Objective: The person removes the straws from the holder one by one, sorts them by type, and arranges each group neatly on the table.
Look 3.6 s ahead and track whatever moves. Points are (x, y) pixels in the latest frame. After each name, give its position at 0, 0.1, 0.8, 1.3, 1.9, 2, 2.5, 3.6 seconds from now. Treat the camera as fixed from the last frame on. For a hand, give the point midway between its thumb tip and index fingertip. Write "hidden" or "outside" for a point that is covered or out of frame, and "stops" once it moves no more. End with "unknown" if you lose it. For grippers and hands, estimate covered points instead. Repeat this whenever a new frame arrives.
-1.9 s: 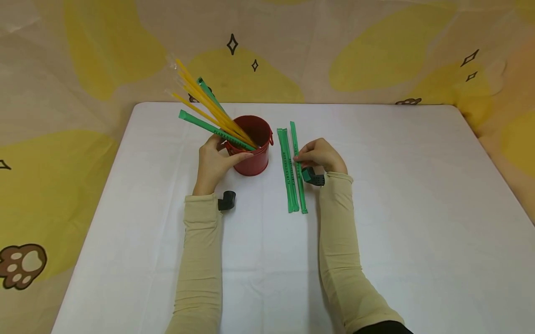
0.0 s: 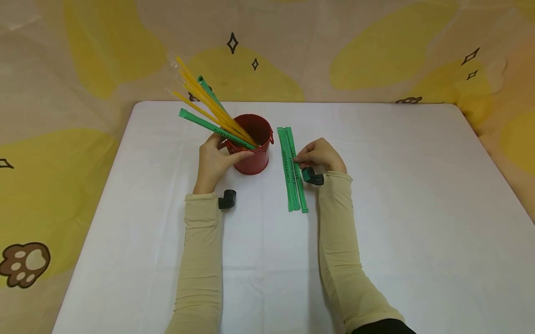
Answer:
right hand: (293, 161) (294, 161) (296, 156) (295, 146) (286, 136) (282, 135) (254, 134) (226, 135)

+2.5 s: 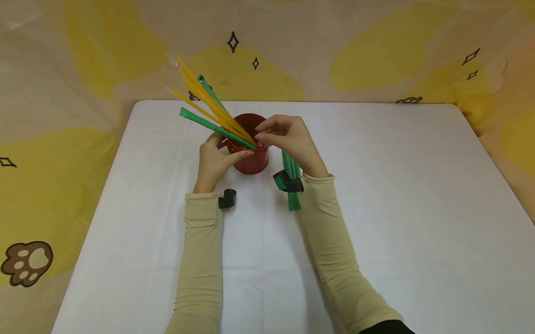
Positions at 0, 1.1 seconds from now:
right hand: (255, 133) (227, 134)

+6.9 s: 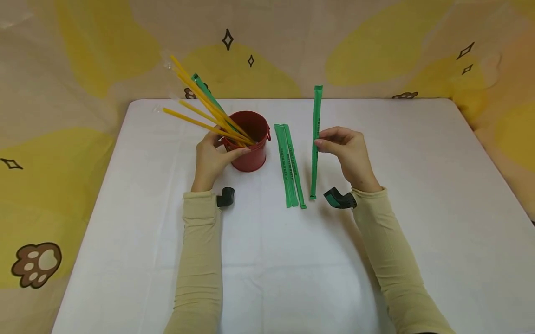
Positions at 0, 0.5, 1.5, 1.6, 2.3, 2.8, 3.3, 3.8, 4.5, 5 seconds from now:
green wrapped straw: (316, 142) (310, 154) (306, 167) (305, 165) (301, 165) (300, 165) (298, 165) stops
right hand: (314, 139) (307, 146) (301, 155) (302, 154) (302, 155) (300, 157) (300, 157) (298, 149) (270, 119) (250, 110)

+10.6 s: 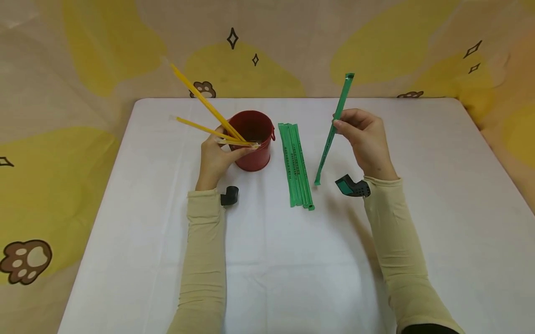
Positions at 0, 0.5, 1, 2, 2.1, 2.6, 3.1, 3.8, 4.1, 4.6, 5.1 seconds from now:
green wrapped straw: (334, 129) (325, 146) (318, 157) (312, 165) (312, 165) stops
right hand: (332, 120) (324, 132) (315, 140) (305, 148) stops

